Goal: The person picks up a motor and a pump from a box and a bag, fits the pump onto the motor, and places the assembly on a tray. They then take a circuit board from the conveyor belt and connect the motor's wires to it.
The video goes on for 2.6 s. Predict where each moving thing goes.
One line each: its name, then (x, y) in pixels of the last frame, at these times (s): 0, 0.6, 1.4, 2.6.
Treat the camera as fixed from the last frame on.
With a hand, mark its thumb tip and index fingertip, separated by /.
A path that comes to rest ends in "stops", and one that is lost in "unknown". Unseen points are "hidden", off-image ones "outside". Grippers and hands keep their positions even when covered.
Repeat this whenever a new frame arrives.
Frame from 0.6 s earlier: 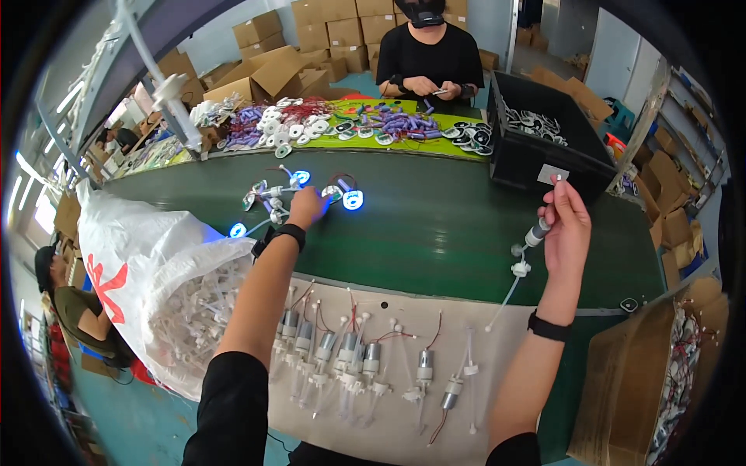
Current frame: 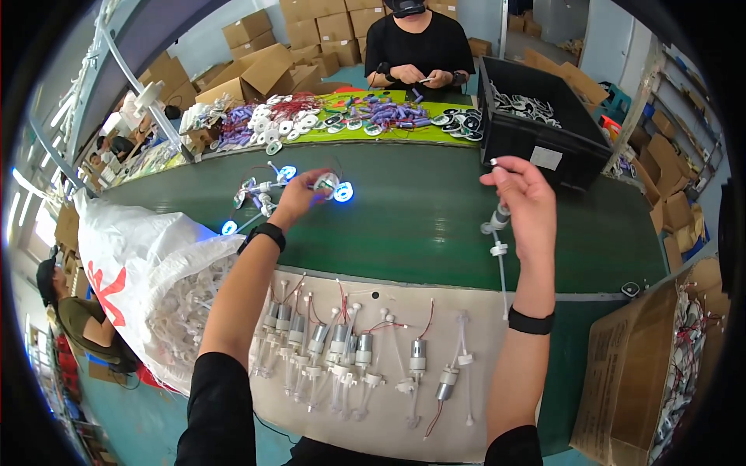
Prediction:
motor and pump assembly with clear tube: (498, 223) (443, 252) hidden hidden
round circuit board with blue LED and purple battery: (329, 185) (402, 212) stops
left hand: (330, 194)/(327, 176) (395, 200)/(401, 195) (399, 205)/(405, 194) (399, 209)/(403, 195)
right hand: (496, 170)/(493, 164) (420, 210)/(421, 205) (416, 213)/(417, 207) (415, 217)/(413, 213)

